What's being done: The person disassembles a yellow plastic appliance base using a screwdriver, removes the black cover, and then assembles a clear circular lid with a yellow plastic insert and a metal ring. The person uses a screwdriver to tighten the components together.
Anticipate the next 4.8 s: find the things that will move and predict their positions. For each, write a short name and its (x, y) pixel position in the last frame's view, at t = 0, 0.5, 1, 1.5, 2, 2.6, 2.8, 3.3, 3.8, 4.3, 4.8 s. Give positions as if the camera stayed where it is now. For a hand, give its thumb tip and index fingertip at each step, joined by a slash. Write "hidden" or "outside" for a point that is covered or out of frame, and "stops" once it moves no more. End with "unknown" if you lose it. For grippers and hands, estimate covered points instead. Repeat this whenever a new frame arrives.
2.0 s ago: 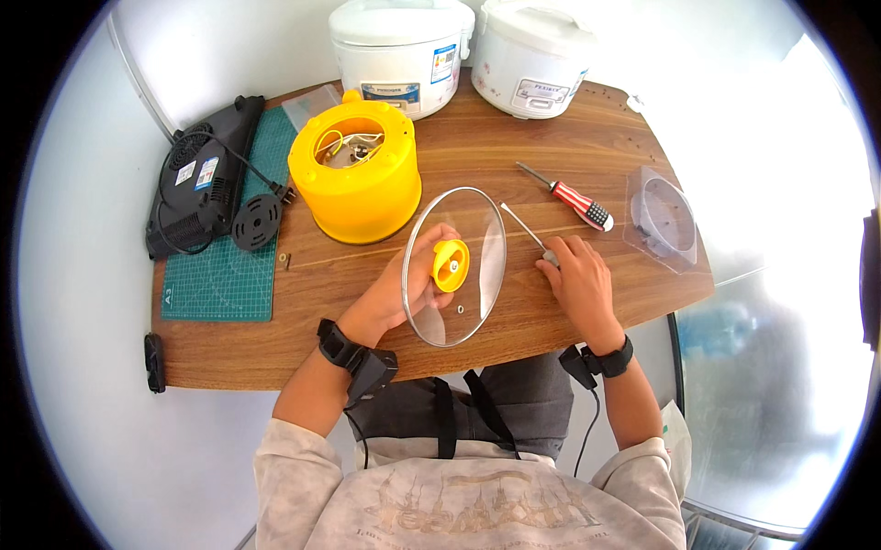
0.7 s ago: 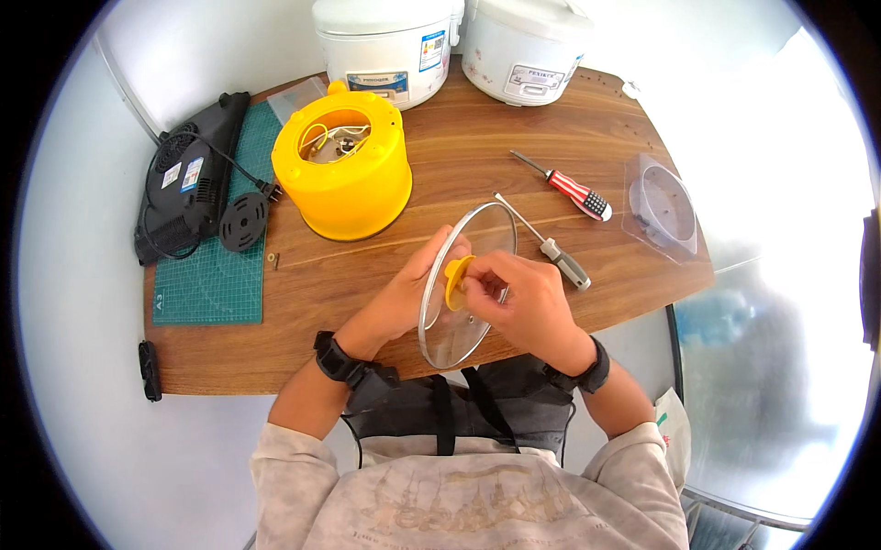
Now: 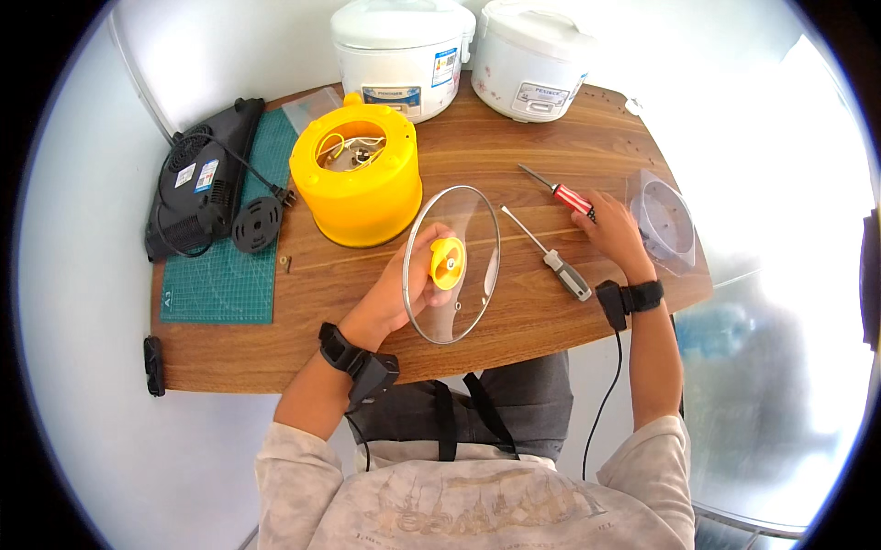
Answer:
glass lid with yellow knob: (452, 264) (451, 263) (451, 266) (452, 271) (459, 280) (468, 289) (475, 292) (333, 335) (207, 339) (209, 320) (206, 313)
stars-and-stripes screwdriver: (566, 195) (540, 295) (536, 292) (527, 299) (534, 312) (526, 331) (532, 333) (599, 282) (596, 232) (588, 233) (591, 237)
left hand: (443, 235)/(450, 242) (434, 233)/(445, 242) (439, 239)/(449, 242) (436, 235)/(450, 248) (449, 245)/(451, 257) (455, 260)/(455, 269) (464, 258)/(461, 264) (330, 280)/(320, 281) (208, 307)/(202, 308) (209, 295)/(199, 293) (274, 229)/(240, 206)
right hand: (577, 211)/(583, 194) (566, 317)/(564, 287) (560, 314)/(559, 284) (561, 327)/(559, 298) (553, 339)/(561, 311) (551, 330)/(535, 359) (556, 329)/(538, 356) (612, 304)/(611, 288) (605, 246)/(611, 234) (599, 249)/(605, 236) (605, 270)/(615, 240)

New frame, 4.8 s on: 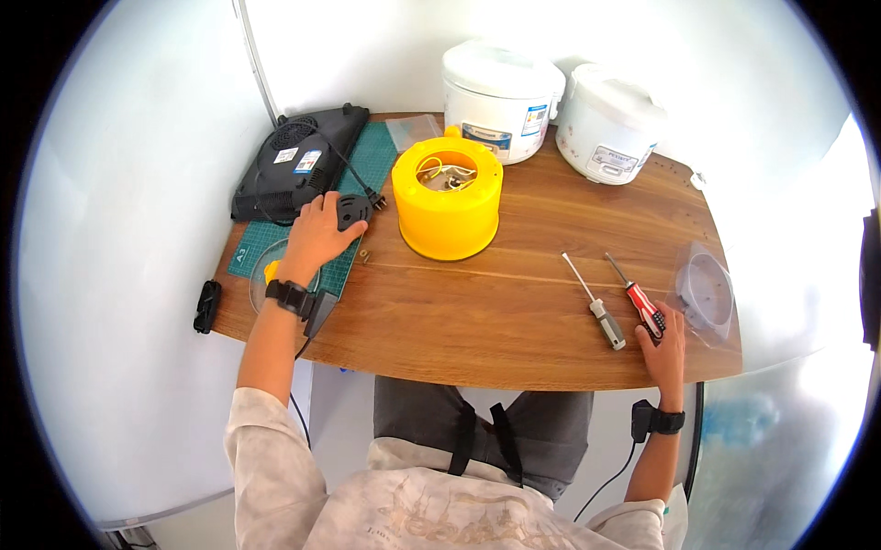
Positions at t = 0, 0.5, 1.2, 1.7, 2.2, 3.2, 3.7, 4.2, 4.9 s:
yellow plastic cooker base: (447, 197) (447, 197) (447, 197) (447, 197) (454, 202) (475, 226) (509, 289) stops
round black vented cover: (350, 212) (352, 217) (355, 178) (461, 168) (453, 170) (471, 205) (502, 281) (506, 294) (507, 315)
left hand: (361, 225)/(335, 197) (366, 228)/(352, 211) (378, 187)/(353, 167) (482, 183)/(470, 156) (452, 172)/(462, 156) (466, 209)/(471, 195) (487, 301)/(506, 259) (496, 322)/(497, 279) (492, 325)/(494, 303)
right hand: (644, 330)/(658, 303) (642, 335)/(659, 308) (639, 337)/(657, 308) (639, 336)/(656, 308) (640, 338)/(656, 309) (642, 337)/(656, 309) (644, 337)/(657, 311) (644, 339)/(658, 308) (648, 349)/(660, 318)

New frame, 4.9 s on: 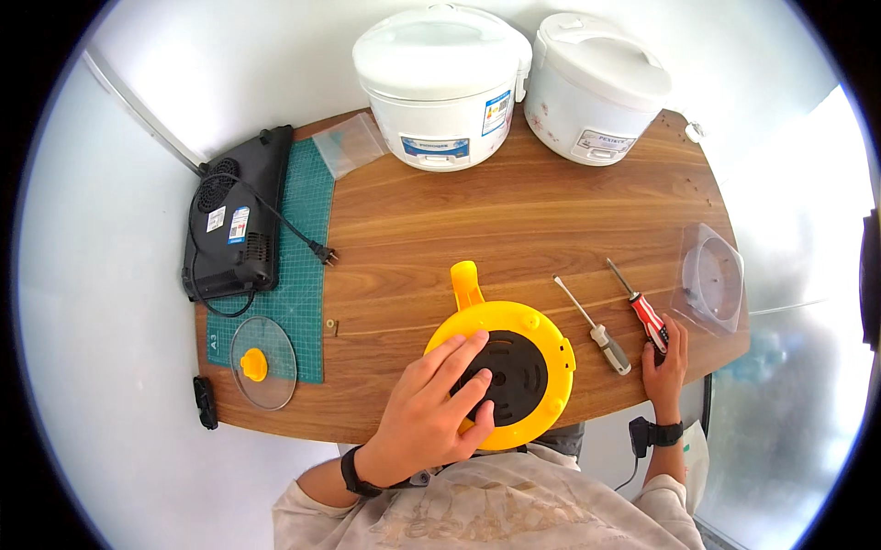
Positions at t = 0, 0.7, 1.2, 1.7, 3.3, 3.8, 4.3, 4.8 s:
small metal washer: (329, 323) (329, 323) (329, 323) (329, 323) hidden (463, 365) (504, 373) (500, 378)
small dark screw: (336, 329) (336, 329) (336, 329) (336, 329) hidden (464, 362) hidden hidden
left hand: (485, 406)/(483, 383) (482, 401)/(491, 382) (477, 398)/(497, 382) (471, 397)/(482, 374) (333, 327)/(332, 319) (443, 369)/(445, 361) (486, 383)/(496, 371) (473, 381)/(490, 371)

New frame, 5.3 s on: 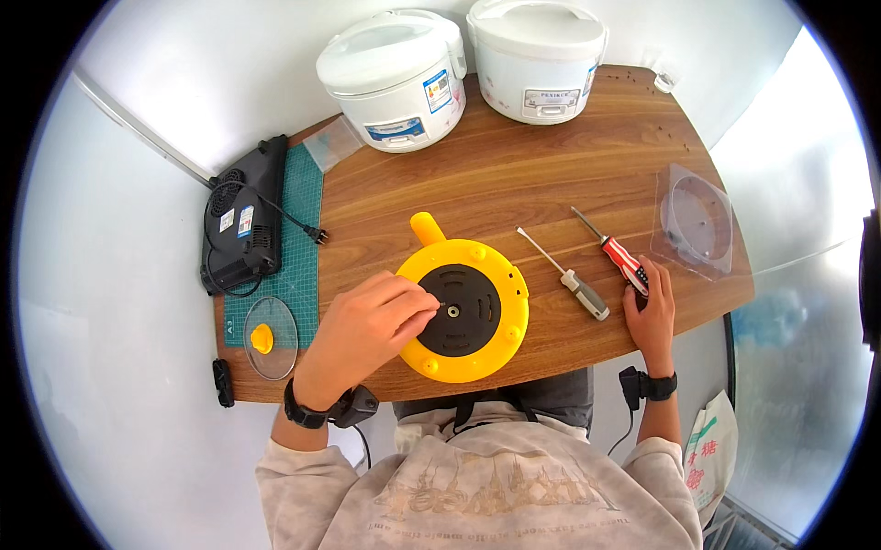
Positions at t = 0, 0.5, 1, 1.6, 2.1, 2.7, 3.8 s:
left hand: (428, 321)/(430, 306) (433, 326)/(442, 312) (437, 319)/(444, 308) (445, 307)/(446, 294) (445, 316)/(447, 307) (438, 312)/(450, 304) (446, 322)/(444, 306)

